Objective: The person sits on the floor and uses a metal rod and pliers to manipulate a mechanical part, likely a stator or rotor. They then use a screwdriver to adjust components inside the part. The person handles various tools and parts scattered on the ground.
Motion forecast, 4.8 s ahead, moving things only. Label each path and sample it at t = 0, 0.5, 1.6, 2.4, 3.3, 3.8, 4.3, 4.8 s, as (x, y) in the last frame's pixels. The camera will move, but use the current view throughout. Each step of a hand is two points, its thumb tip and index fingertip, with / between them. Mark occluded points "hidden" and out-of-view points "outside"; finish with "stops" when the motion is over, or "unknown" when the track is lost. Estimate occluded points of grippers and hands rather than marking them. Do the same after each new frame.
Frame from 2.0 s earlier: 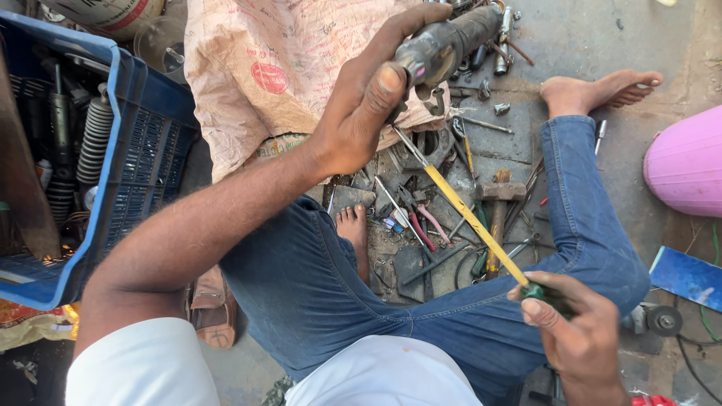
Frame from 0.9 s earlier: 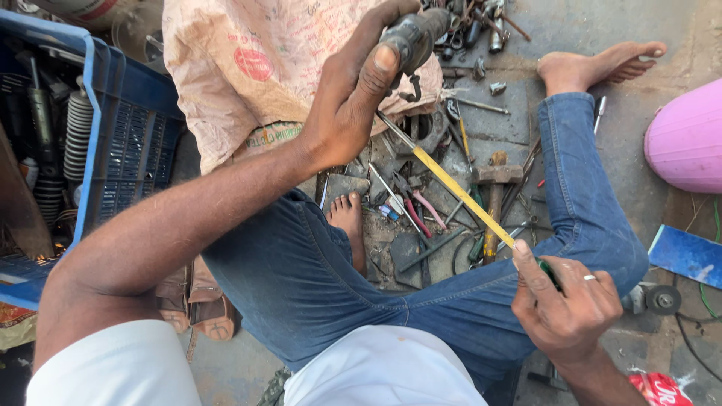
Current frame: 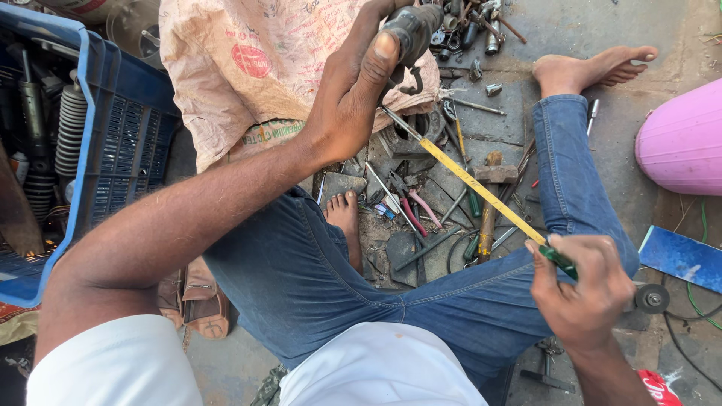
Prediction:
dark metal mechanical part: (407, 39) (400, 33) outside (386, 2) (428, 74) (428, 89) (432, 93) (431, 95)
long yellow screwdriver with green handle: (482, 192) (492, 174) (513, 117) (519, 119) (468, 149) (458, 154) (457, 156) (455, 159)
left hand: (387, 44)/(406, 5) (374, 35)/(392, 1) (332, 0)/outside (361, 7)/outside (420, 70)/(417, 50) (424, 83)/(420, 63) (428, 86)/(422, 64) (428, 88)/(423, 69)
right hand: (529, 245)/(557, 236) (549, 218)/(575, 214) (513, 118)/(531, 107) (511, 107)/(525, 103) (427, 128)/(433, 128) (431, 138)/(439, 134) (429, 146)/(430, 144) (433, 148)/(433, 144)

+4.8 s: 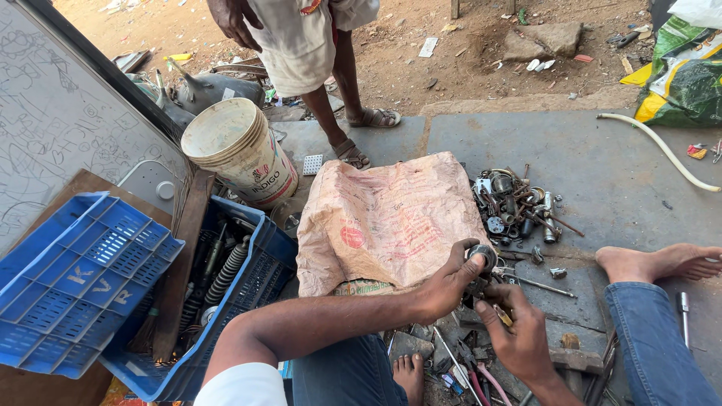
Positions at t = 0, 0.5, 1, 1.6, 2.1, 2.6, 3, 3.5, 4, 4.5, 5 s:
dark metal mechanical part: (481, 263) (483, 265) (482, 266) (479, 264) (461, 254) (458, 253) (457, 241) (441, 199) (416, 187) (416, 187) (427, 194)
long yellow screwdriver with green handle: (504, 317) (502, 317) (502, 318) (497, 322) (570, 291) (520, 308) (546, 290) (518, 261) (504, 270) (502, 272) (511, 281)
left hand: (477, 257)/(475, 245) (480, 259)/(479, 247) (481, 260)/(479, 247) (473, 254)/(473, 245) (447, 244)/(459, 241) (447, 232)/(460, 242) (476, 271)/(451, 214) (448, 227)/(429, 173) (440, 223)/(413, 162) (440, 224)/(414, 168) (433, 243)/(422, 175)
right hand: (484, 304)/(486, 302) (483, 303)/(484, 304) (484, 304)/(486, 306) (480, 308)/(483, 303) (554, 286)/(560, 283) (516, 297)/(509, 298) (525, 298)/(525, 290) (535, 301)/(545, 286) (557, 309)/(562, 291) (559, 316)/(561, 295) (568, 329)/(569, 305)

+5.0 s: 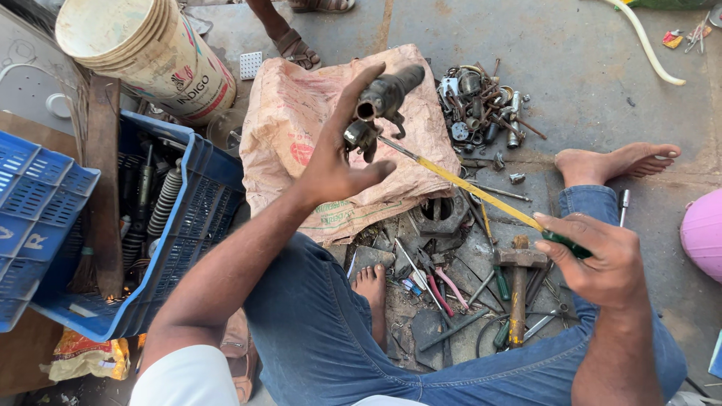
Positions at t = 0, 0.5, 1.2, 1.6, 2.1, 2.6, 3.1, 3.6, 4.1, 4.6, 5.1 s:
dark metal mechanical part: (382, 99) (373, 100) (366, 96) (368, 107) (366, 110) (363, 115) (361, 115) (360, 110) (360, 115) (376, 125) (373, 125)
long yellow screwdriver with green handle: (483, 195) (478, 199) (453, 197) (443, 206) (465, 204) (465, 204) (475, 195) (486, 185) (499, 184) (499, 194) (496, 196)
left hand: (393, 161)/(374, 73) (345, 97)/(372, 87) (350, 101)/(375, 86) (351, 105)/(374, 94) (349, 109)/(373, 95) (345, 109)/(370, 95) (342, 111)/(366, 91) (342, 107)/(366, 87) (343, 111)/(365, 95) (359, 115)/(382, 103) (355, 116)/(378, 103)
right hand: (540, 240)/(543, 216) (552, 243)/(545, 221) (508, 242)/(505, 218) (501, 249)/(497, 227) (524, 247)/(540, 230) (540, 242)/(543, 234) (531, 239)/(555, 227) (529, 208)/(548, 209) (528, 192)/(540, 192) (511, 195)/(525, 190) (501, 197)/(509, 186)

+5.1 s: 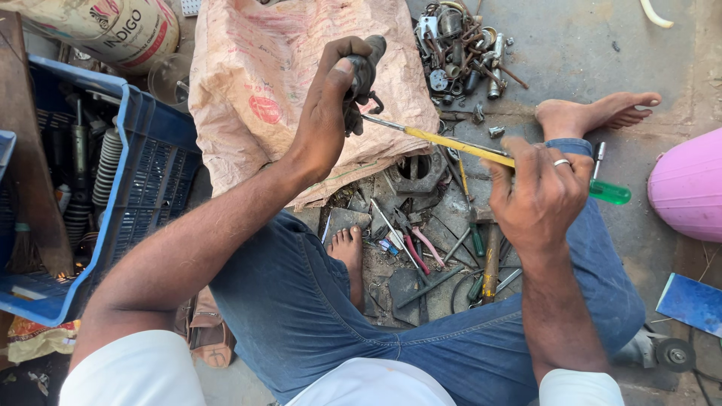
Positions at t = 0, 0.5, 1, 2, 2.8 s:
dark metal mechanical part: (361, 77) (365, 77) (368, 81) (415, 132) (421, 144)
long yellow screwdriver with green handle: (494, 158) (492, 160) (493, 161) (452, 181) (437, 186)
left hand: (341, 65)/(365, 49) (347, 65)/(367, 47) (348, 66)/(377, 57) (407, 118)/(421, 111) (423, 138)/(430, 125)
right hand: (499, 159)/(509, 147) (484, 155)/(498, 147) (473, 160)/(490, 151) (420, 171)/(425, 166) (412, 176)/(419, 172)

